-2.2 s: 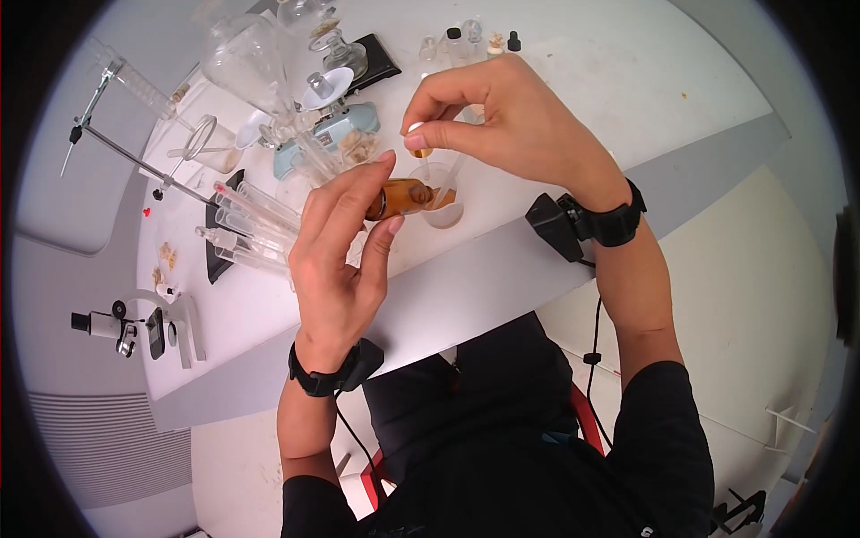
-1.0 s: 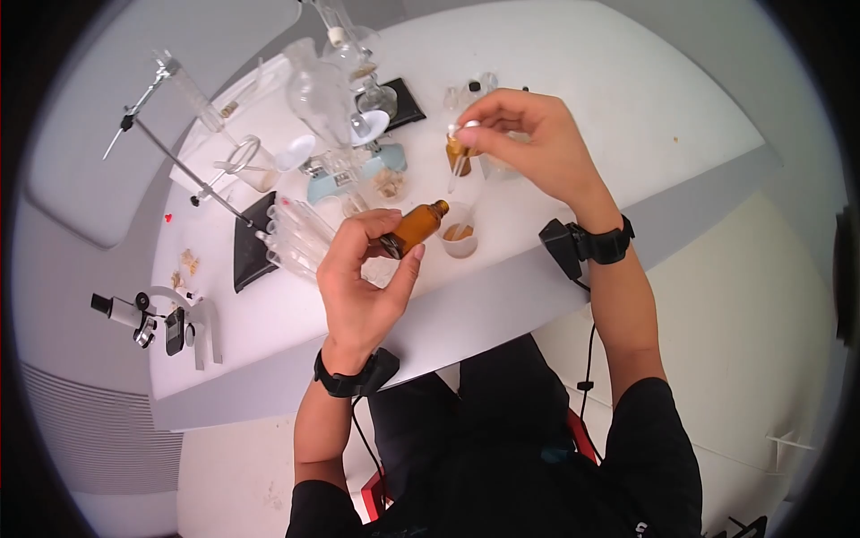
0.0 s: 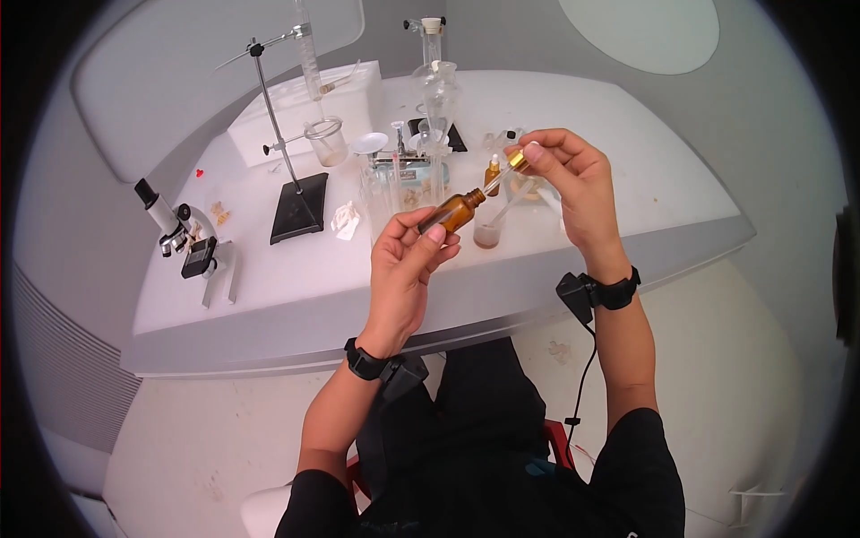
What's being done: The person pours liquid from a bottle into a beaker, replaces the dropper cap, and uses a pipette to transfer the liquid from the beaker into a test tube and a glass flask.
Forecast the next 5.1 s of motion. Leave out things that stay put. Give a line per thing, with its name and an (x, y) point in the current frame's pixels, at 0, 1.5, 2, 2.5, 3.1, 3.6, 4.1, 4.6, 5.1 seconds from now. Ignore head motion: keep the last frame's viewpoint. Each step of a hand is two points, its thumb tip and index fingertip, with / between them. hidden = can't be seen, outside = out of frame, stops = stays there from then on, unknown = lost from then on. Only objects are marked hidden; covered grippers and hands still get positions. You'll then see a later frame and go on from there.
amber glass bottle: (451, 215) (436, 268) (447, 287) (456, 269) (466, 140) (467, 171) stops
white and gold dropper cap: (517, 160) (466, 251) (468, 283) (485, 252) (473, 119) (466, 151) stops
left hand: (435, 227)/(435, 209) (411, 279)/(423, 261) (418, 295)/(435, 281) (441, 289)/(435, 255) (405, 281)/(416, 284) (405, 289)/(416, 289) (406, 289)/(417, 290) (425, 201)/(406, 169) (434, 171)/(408, 138)
right hand: (532, 147)/(522, 142) (475, 267)/(473, 245) (461, 300)/(478, 279) (471, 267)/(484, 257) (466, 128)/(477, 127) (463, 161)/(475, 156) (480, 111)/(483, 111) (557, 141)/(540, 149) (553, 150)/(539, 159)

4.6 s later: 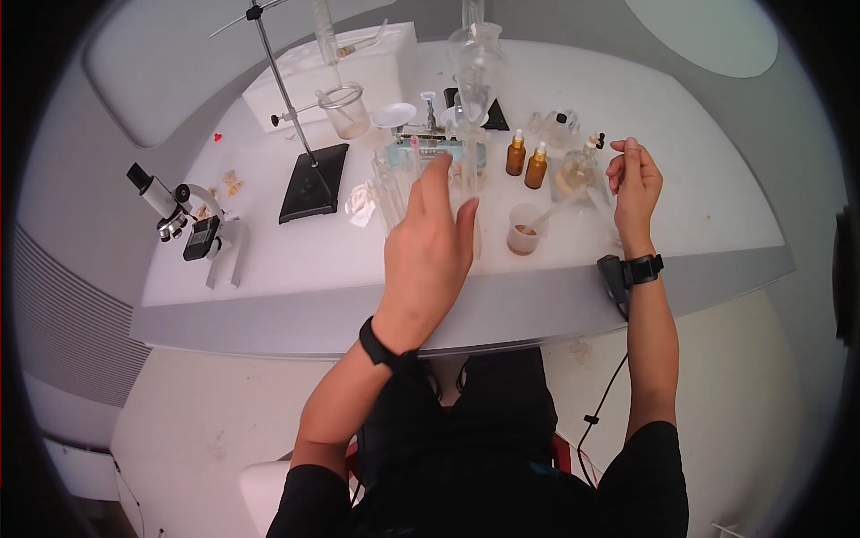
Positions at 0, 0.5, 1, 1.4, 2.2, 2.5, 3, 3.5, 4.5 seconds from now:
clear plastic pipette: (552, 211) (552, 211) (552, 211) (552, 211) (552, 211) (535, 196) (548, 185) (537, 199) (539, 203)
left hand: (469, 205)/(446, 161) (484, 166)/(451, 119) (486, 188)/(447, 143) (488, 201)/(462, 158) (311, 156)/(319, 176) (351, 139)/(355, 154) (358, 163)/(359, 183) stops
right hand: (632, 141)/(611, 147) (626, 151)/(607, 159) (624, 150)/(605, 157) (618, 151)/(601, 160) (575, 208)/(563, 190) (541, 176)/(535, 176) (551, 158)/(542, 166) (543, 166)/(530, 176) (546, 168)/(536, 176)

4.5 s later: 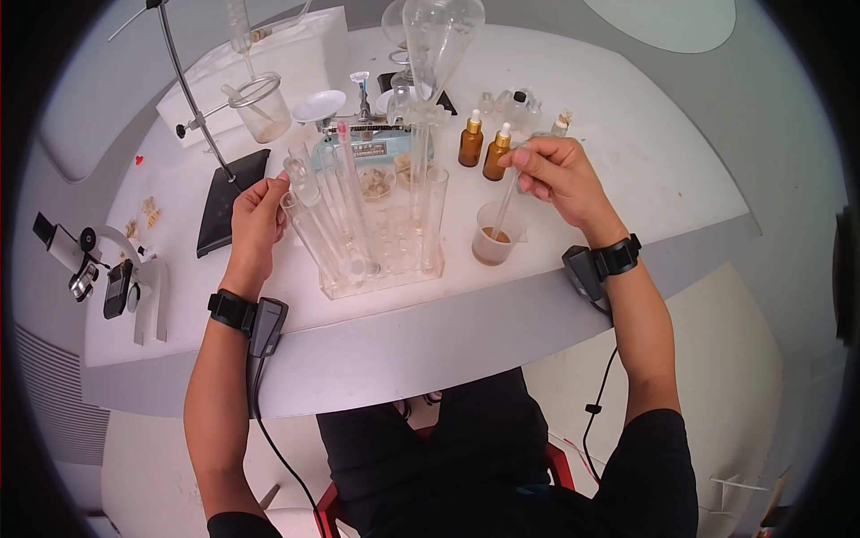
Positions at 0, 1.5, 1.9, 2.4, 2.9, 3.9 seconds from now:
clear plastic pipette: (508, 196) (510, 189) (528, 168) (534, 163) (568, 56) (508, 96)
right hand: (518, 153)/(504, 164) (525, 143)/(499, 154) (554, 119)/(530, 137) (562, 114)/(539, 130) (614, 20)/(570, 21) (587, 27)/(528, 26)

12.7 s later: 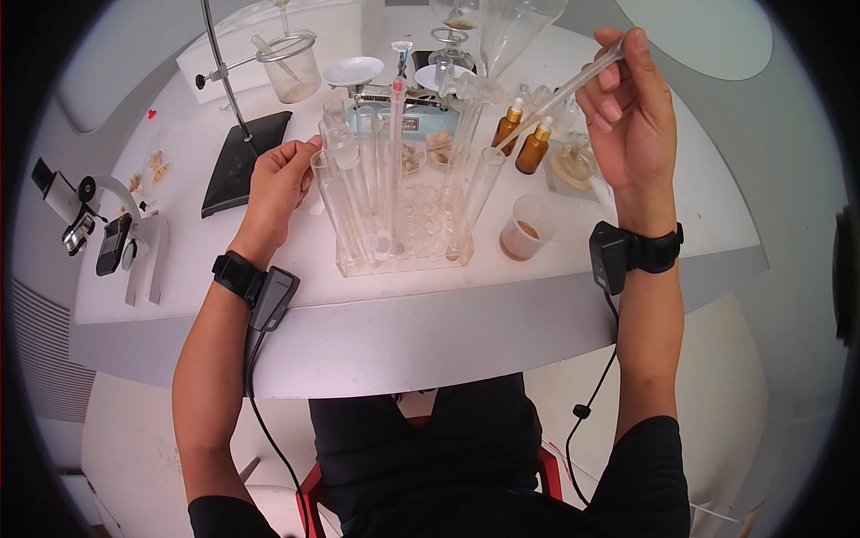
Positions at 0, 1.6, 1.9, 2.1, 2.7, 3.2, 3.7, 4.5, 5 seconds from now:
clear plastic pipette: (568, 90) (567, 90) (568, 91) (568, 91) (569, 91) (570, 91) (570, 91) (612, 112) (552, 181)
left hand: (316, 136)/(309, 167) (315, 137)/(309, 169) (316, 137)/(310, 168) (316, 137)/(311, 168) (317, 136)/(310, 168) (317, 138)/(310, 169) (318, 137)/(310, 169) (317, 140)/(316, 171) (308, 153)/(322, 153)

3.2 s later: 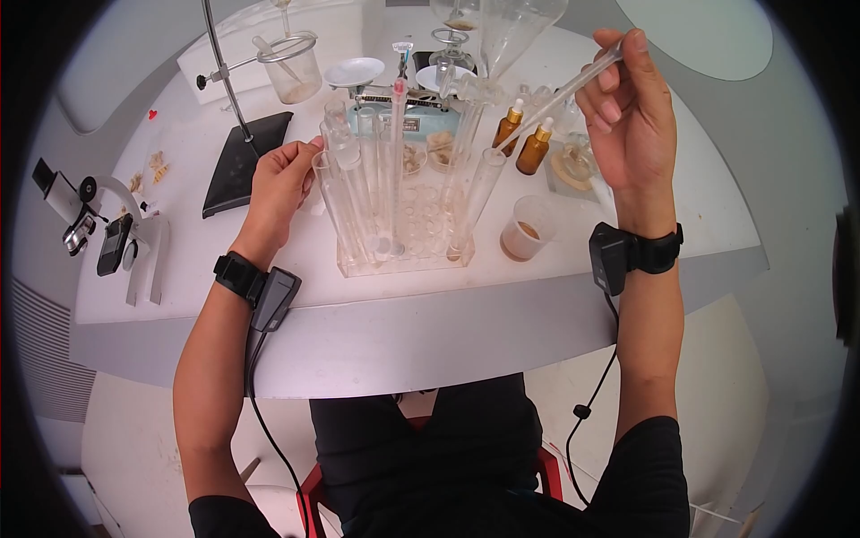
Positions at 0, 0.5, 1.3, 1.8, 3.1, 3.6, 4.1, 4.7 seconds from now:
clear plastic pipette: (568, 91) (568, 91) (611, 112) (551, 181) (550, 188) (550, 189) (554, 184) (559, 168)
left hand: (317, 138)/(310, 169) (318, 138)/(310, 170) (317, 141)/(316, 171) (308, 153)/(322, 153) (301, 155)/(309, 162) (308, 155)/(315, 153) stops
right hand: (647, 46)/(592, 33) (647, 48)/(592, 32) (665, 68)/(622, 70) (557, 154)/(540, 162) (558, 156)/(536, 157) (564, 161)/(544, 157) (569, 153)/(551, 153) (594, 115)/(566, 118)

